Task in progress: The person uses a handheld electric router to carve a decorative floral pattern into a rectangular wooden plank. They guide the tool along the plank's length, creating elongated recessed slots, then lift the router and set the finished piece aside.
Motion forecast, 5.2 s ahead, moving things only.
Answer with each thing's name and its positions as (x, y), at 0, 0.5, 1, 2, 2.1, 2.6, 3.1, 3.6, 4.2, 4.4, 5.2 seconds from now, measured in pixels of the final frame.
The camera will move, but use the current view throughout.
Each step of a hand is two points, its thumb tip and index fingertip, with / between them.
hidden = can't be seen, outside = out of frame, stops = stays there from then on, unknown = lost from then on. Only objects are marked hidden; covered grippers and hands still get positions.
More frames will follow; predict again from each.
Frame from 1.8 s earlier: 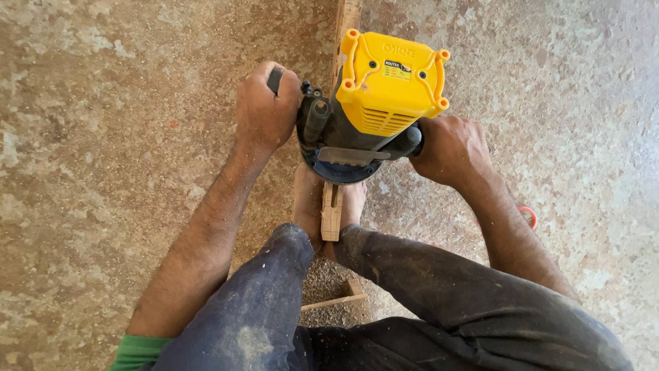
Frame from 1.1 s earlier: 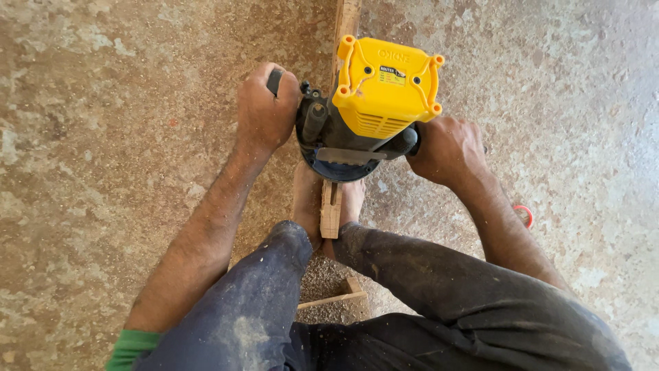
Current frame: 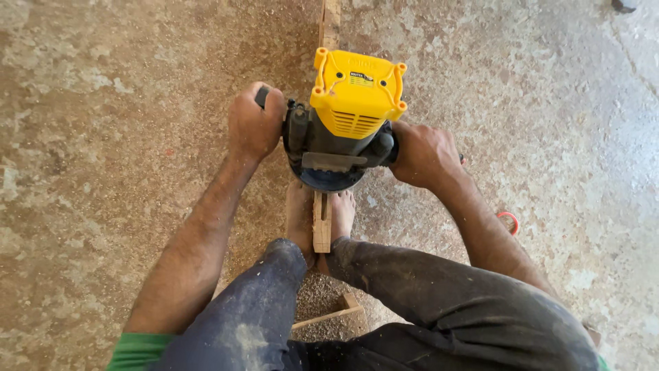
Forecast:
yellow and black electric router: (347, 116) (346, 133) (344, 153) (344, 145) (344, 137) (343, 146) (348, 128) (347, 107) (349, 107) (344, 136) (348, 100)
left hand: (273, 92)/(275, 100) (274, 104)/(277, 116) (274, 116)/(275, 121) (273, 108)/(276, 116) (274, 107)/(276, 115) (272, 109)/(275, 115) (277, 97)/(278, 104) (277, 79)/(277, 89) (277, 78)/(278, 88) (273, 102)/(276, 108) (277, 76)/(278, 88)
right hand: (389, 153)/(393, 143) (394, 156)/(399, 160) (391, 165)/(392, 155) (387, 153)/(391, 147) (388, 152)/(393, 148) (386, 158)/(391, 144) (391, 152)/(401, 159) (383, 141)/(395, 137) (383, 140)/(395, 137) (387, 149)/(390, 141) (382, 139)/(394, 129)

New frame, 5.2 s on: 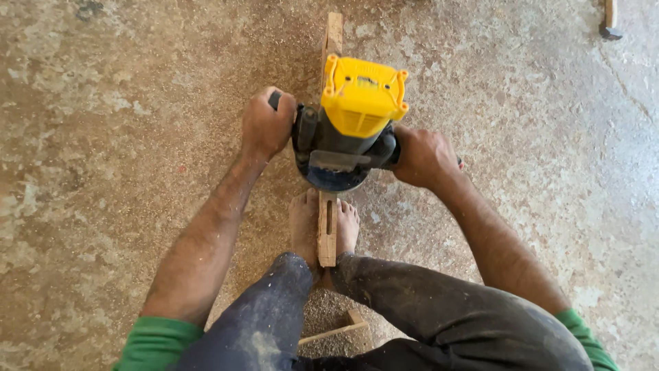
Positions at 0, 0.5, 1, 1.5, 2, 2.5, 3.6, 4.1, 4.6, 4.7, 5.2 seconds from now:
yellow and black electric router: (352, 121) (352, 132) (349, 138) (348, 139) (349, 141) (349, 139) (347, 133) (351, 114) (351, 104) (351, 107) (347, 127)
left hand: (286, 99)/(286, 110) (286, 105)/(286, 116) (285, 109)/(285, 115) (283, 110)/(283, 115) (284, 110)/(283, 115) (283, 106)/(284, 113) (284, 103)/(284, 110) (286, 89)/(285, 100) (286, 80)/(284, 92) (287, 82)/(284, 94) (284, 98)/(286, 103)
right hand: (385, 157)/(395, 148) (390, 154)/(396, 158) (388, 157)/(398, 155) (386, 154)/(394, 149) (384, 156)/(389, 144) (385, 155)/(388, 141) (385, 150)/(391, 141) (386, 144)/(395, 141) (384, 145)/(393, 131) (381, 146)/(392, 131) (387, 145)/(392, 139)

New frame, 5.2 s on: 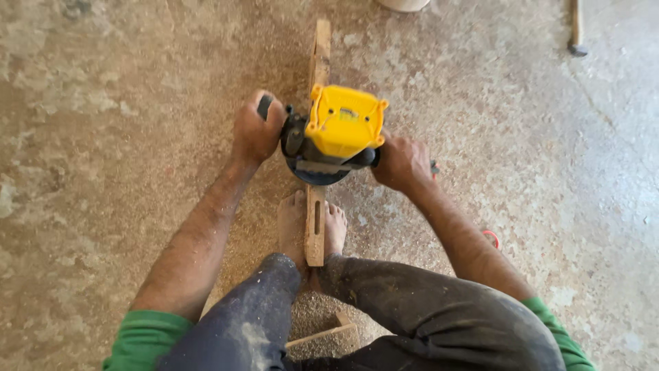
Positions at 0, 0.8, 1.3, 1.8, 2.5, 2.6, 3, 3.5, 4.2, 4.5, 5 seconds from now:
yellow and black electric router: (336, 132) (333, 161) (330, 209) (332, 180) (345, 120) (344, 125) (336, 130) (334, 133) (332, 132) (332, 134) (330, 155)
slotted wooden plank: (316, 191) (316, 226) (314, 174) (312, 206) stops
left hand: (275, 102)/(276, 108) (271, 134)/(272, 137) (267, 182)/(268, 184) (269, 153)/(268, 156) (276, 101)/(273, 111) (275, 106)/(271, 116) (270, 112)/(267, 123) (267, 113)/(267, 123) (267, 109)/(268, 118) (266, 111)/(268, 118) (267, 126)/(267, 131)
right hand: (374, 150)/(379, 144) (373, 178)/(376, 167) (375, 216)/(376, 207) (371, 190)/(374, 180) (379, 155)/(384, 139) (378, 159)/(383, 146) (374, 162)/(379, 151) (369, 158)/(371, 139) (368, 159)/(375, 152) (369, 159)/(376, 154) (372, 170)/(374, 159)

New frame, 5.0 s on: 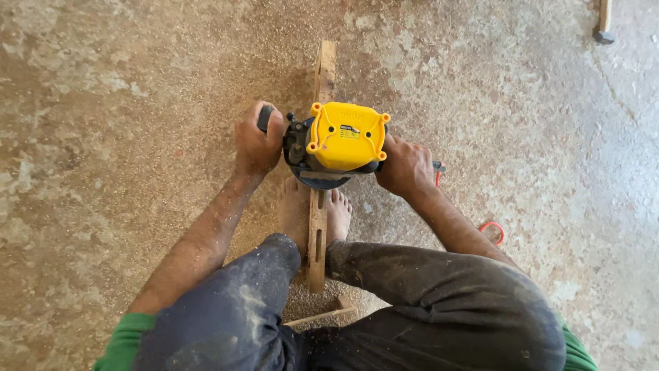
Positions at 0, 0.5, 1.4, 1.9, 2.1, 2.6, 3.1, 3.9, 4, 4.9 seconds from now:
yellow and black electric router: (339, 142) (339, 142) (344, 116) (344, 119) (344, 121) (341, 134) (344, 123) (344, 105) (345, 113) (343, 117)
left hand: (275, 111)/(276, 116) (278, 110)/(277, 115) (277, 91)/(277, 105) (277, 92)/(276, 104) (276, 93)/(277, 106) (274, 103)/(277, 112) (279, 94)/(280, 106) (282, 75)/(280, 87) (281, 85)/(281, 98) (280, 88)/(279, 101)
right hand: (380, 159)/(383, 147) (381, 161)/(382, 147) (375, 149)/(384, 143) (377, 152)/(386, 146) (377, 153)/(387, 149) (383, 155)/(389, 153) (382, 151)/(387, 150) (377, 144)/(389, 136) (376, 146)/(387, 142) (383, 147)/(391, 146)

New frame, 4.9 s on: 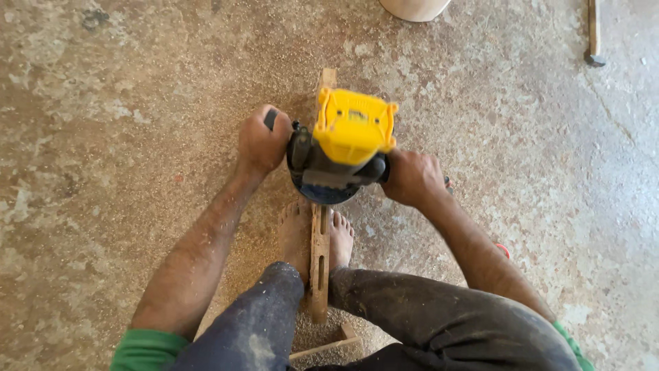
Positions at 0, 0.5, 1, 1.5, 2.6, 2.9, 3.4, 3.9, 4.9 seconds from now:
yellow and black electric router: (344, 142) (343, 149) (343, 153) (344, 153) (345, 145) (346, 124) (345, 120) (346, 116) (339, 132)
left hand: (281, 115)/(280, 127) (280, 120)/(281, 129) (280, 123)/(280, 131) (280, 121)/(281, 128) (283, 116)/(283, 124) (286, 97)/(284, 109) (284, 93)/(283, 107) (286, 89)/(283, 99) (281, 103)/(279, 115)
right hand: (383, 170)/(392, 170) (383, 169)/(390, 173) (381, 171)/(389, 165) (382, 169)/(387, 163) (384, 168)/(387, 162) (380, 161)/(391, 154) (375, 159)/(387, 152) (376, 155)/(386, 146) (381, 153)/(385, 151)

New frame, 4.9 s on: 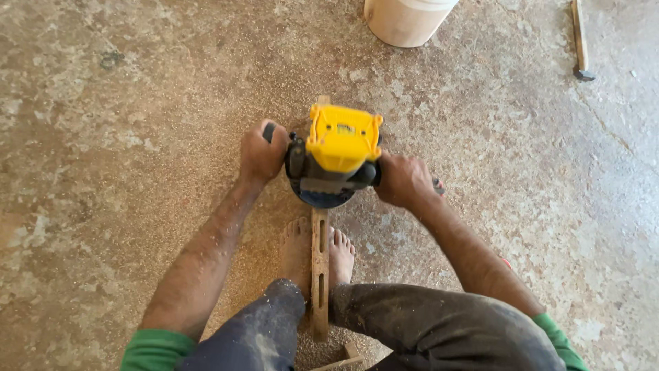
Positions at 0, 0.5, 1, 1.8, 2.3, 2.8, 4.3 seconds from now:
yellow and black electric router: (336, 153) (337, 161) (337, 146) (341, 131) (339, 149) (337, 148) (336, 174)
left hand: (280, 128)/(279, 139) (279, 135)/(279, 140) (281, 123)/(280, 130) (283, 112)/(278, 124) (280, 125)/(279, 134) (279, 124)/(279, 132) (277, 149)/(278, 156)
right hand: (377, 171)/(381, 169) (375, 176)/(376, 164) (378, 172)/(381, 163) (369, 172)/(378, 155) (378, 171)/(383, 170) (376, 169)/(379, 165) (376, 190)/(378, 179)

